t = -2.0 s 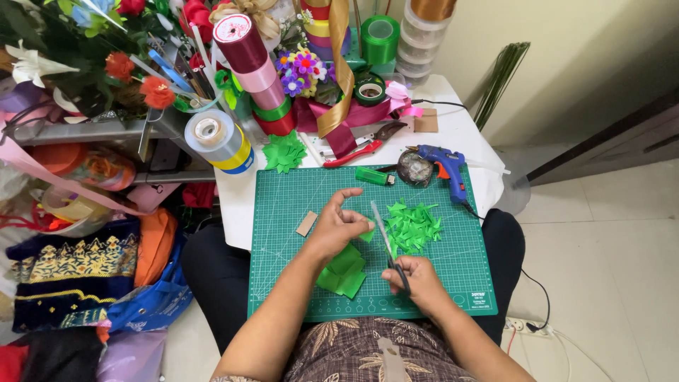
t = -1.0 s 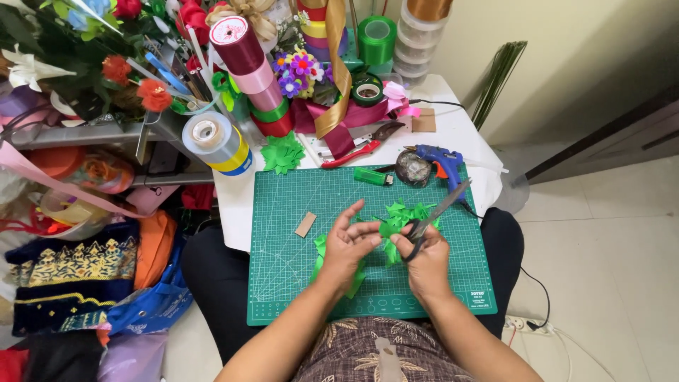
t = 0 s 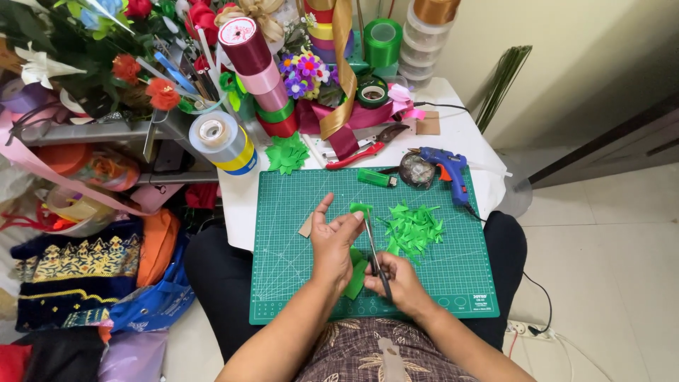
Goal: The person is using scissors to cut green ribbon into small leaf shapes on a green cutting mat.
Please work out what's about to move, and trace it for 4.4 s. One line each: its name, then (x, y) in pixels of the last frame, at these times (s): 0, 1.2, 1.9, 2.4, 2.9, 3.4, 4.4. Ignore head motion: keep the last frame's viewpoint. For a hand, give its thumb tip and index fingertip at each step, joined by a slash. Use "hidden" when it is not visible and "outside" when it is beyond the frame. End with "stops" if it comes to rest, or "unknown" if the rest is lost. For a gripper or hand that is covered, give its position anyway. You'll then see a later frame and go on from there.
green ribbon piece: (361, 210) (366, 214) (368, 217) (372, 222) stops
left hand: (357, 215)/(332, 197) (368, 221)/(340, 200) (364, 215)/(338, 198) (370, 219)/(341, 196) (368, 220)/(341, 194) (371, 223)/(346, 192) (372, 227)/(356, 192)
right hand: (362, 281)/(367, 273) (366, 270)/(373, 269) (366, 273)/(374, 272) (367, 271)/(374, 269) (371, 272)/(380, 273) (370, 275)/(379, 275) (377, 275)/(388, 278)

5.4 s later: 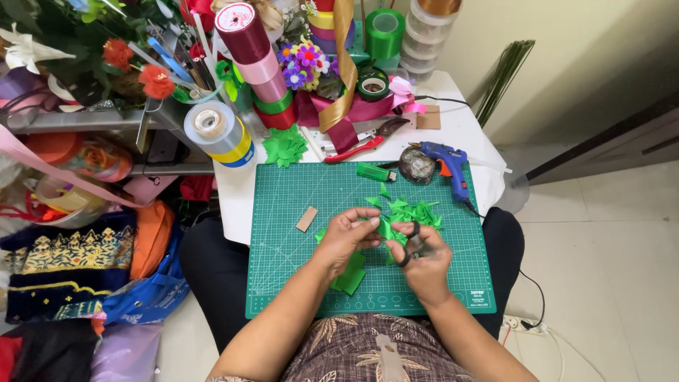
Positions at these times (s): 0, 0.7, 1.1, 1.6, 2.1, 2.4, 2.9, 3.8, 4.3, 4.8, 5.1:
black-handled scissors: (414, 243) (404, 233) (404, 234) (425, 217) (424, 218) (421, 220) (420, 219) (415, 221) (415, 213) (408, 251) (415, 230)
green ribbon piece: (386, 228) (387, 232) (387, 232) (385, 232) (293, 145) (289, 144) hidden hidden hidden hidden hidden
green ribbon piece: hidden hidden hidden hidden (338, 250) (338, 250) (338, 250) (338, 248) (367, 230) (378, 221) (374, 224)
left hand: (378, 222)/(378, 214) (386, 228)/(383, 224) (389, 232)/(381, 222) (382, 231)/(379, 220) (287, 150)/(288, 141) (280, 142)/(283, 136) (290, 144)/(292, 133) (333, 250)/(326, 241) (361, 240)/(359, 230) (386, 231)/(382, 210) (385, 235)/(382, 216)
right hand: (385, 241)/(402, 232) (388, 237)/(395, 232) (387, 234)/(397, 231) (395, 228)/(405, 227) (395, 232)/(408, 230) (394, 235)/(405, 230) (391, 237)/(402, 232) (389, 238)/(401, 232) (378, 237)/(391, 227) (386, 237)/(398, 235) (388, 236)/(400, 232)

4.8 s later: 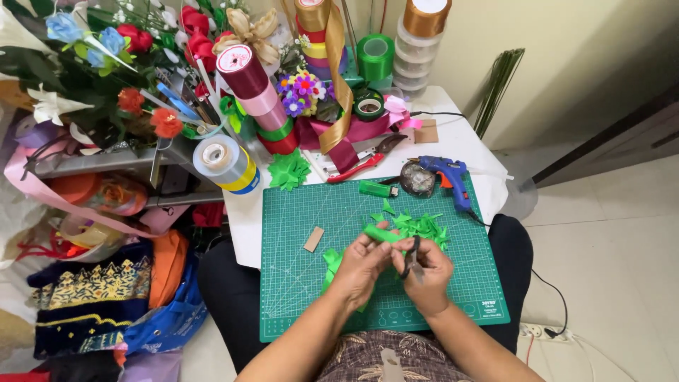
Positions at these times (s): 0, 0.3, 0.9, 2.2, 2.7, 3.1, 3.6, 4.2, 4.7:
black-handled scissors: (414, 262) (420, 241) (421, 236) (425, 227) (421, 236) (417, 245) (406, 257) stops
green ribbon piece: (382, 235) (379, 238) (371, 241) (391, 252) (392, 259) (390, 260) (385, 254) stops
left hand: (391, 244)/(386, 223) (391, 248)/(386, 229) (381, 243)/(382, 236) (387, 257)/(385, 247) (387, 260)/(387, 251) (385, 260)/(387, 249) (379, 252)/(377, 238) (377, 251)/(374, 235) (384, 259)/(373, 235)
right hand: (391, 250)/(402, 247) (394, 249)/(405, 243) (389, 246)/(403, 238) (394, 249)/(406, 243) (388, 255)/(400, 242) (390, 256)/(400, 246) (387, 262)/(394, 255) stops

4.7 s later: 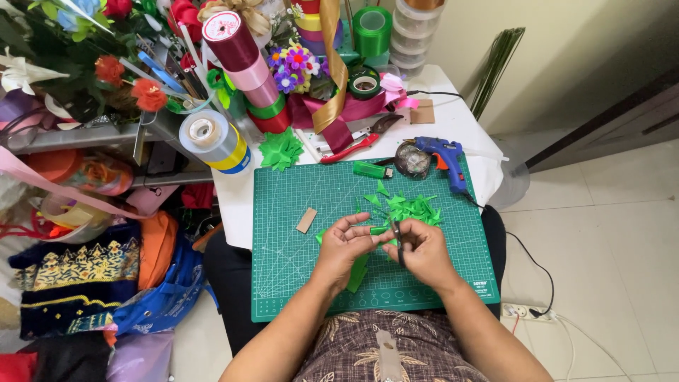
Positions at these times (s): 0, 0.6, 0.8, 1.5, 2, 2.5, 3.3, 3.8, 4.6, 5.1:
black-handled scissors: (398, 238) (404, 224) (410, 215) (415, 206) (411, 207) (396, 219) (398, 219) (393, 226) (383, 236) (383, 236)
green ribbon piece: (379, 230) (388, 250) (388, 245) (393, 239) (386, 239) (376, 239) (384, 254) (360, 213) (366, 211) (366, 210)
left hand: (377, 241)/(366, 217) (382, 253)/(365, 203) (383, 247)/(362, 204) (372, 235)/(368, 206) (370, 235)/(372, 207) (383, 244)/(366, 214) (380, 255)/(370, 212) (359, 213)/(336, 192) (365, 211)/(339, 194) (365, 211)/(340, 195)
right hand: (379, 248)/(388, 239) (381, 240)/(390, 230) (382, 236)/(392, 228) (390, 229)/(401, 223) (386, 235)/(394, 229) (378, 243)/(387, 235) (380, 244)/(388, 235) (381, 245)/(382, 242) (371, 255)/(375, 256) (371, 254)/(376, 258)

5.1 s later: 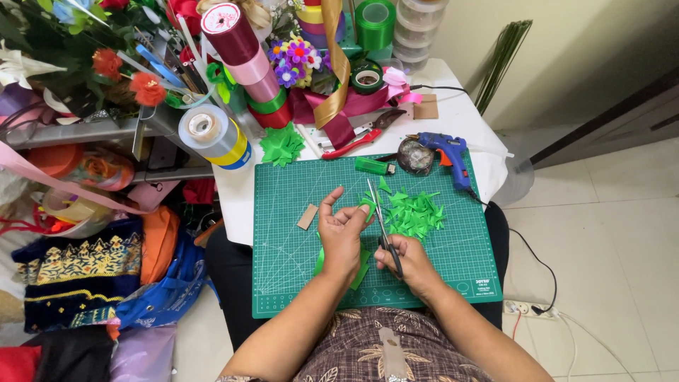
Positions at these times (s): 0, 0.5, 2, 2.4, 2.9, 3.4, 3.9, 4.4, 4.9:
black-handled scissors: (385, 233) (384, 234) (428, 205) (428, 206) (411, 213) (413, 210) (411, 213) (423, 207) (410, 214)
green ribbon piece: (368, 207) (368, 207) (388, 222) (389, 223) (381, 238) (384, 238) (386, 238) (390, 228) (390, 250)
left hand: (367, 208)/(341, 191) (367, 208)/(342, 193) (388, 224)/(367, 199) (387, 227)/(369, 201) (382, 244)/(374, 200) (379, 235)/(361, 193) (383, 234)/(367, 193) (387, 228)/(380, 220) (386, 248)/(384, 203)
right hand: (373, 252)/(378, 255) (372, 252)/(377, 255) (392, 224)/(403, 218) (391, 226)/(403, 220) (384, 238)/(394, 227) (387, 233)/(396, 225) (385, 233)/(394, 226) (392, 227)/(404, 220) (386, 241)/(396, 230)

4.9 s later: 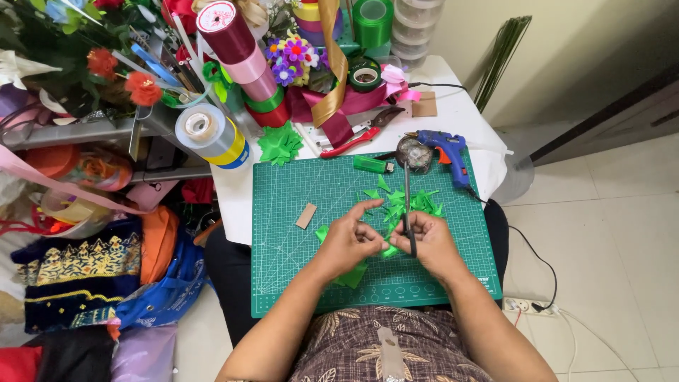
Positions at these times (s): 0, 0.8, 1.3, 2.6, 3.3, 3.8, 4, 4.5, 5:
black-handled scissors: (408, 212) (422, 205) (421, 205) (374, 235) stops
green ribbon piece: (389, 248) (386, 222) (385, 221) (360, 199) (358, 199) (357, 200) (356, 200) (358, 205) (362, 206)
left hand: (385, 247)/(383, 202) (384, 226)/(361, 200) (384, 227)/(361, 199) (361, 204)/(332, 188) (361, 204)/(331, 189) (359, 204)/(332, 189) (358, 204)/(334, 189) (359, 206)/(332, 188) (365, 207)/(337, 185)
right hand: (385, 239)/(395, 228) (391, 227)/(402, 222) (392, 226)/(403, 221) (360, 256)/(363, 252) (360, 254)/(366, 256) (361, 256)/(370, 259) (361, 257)/(371, 260) (360, 258)/(367, 257) (369, 257)/(377, 258)

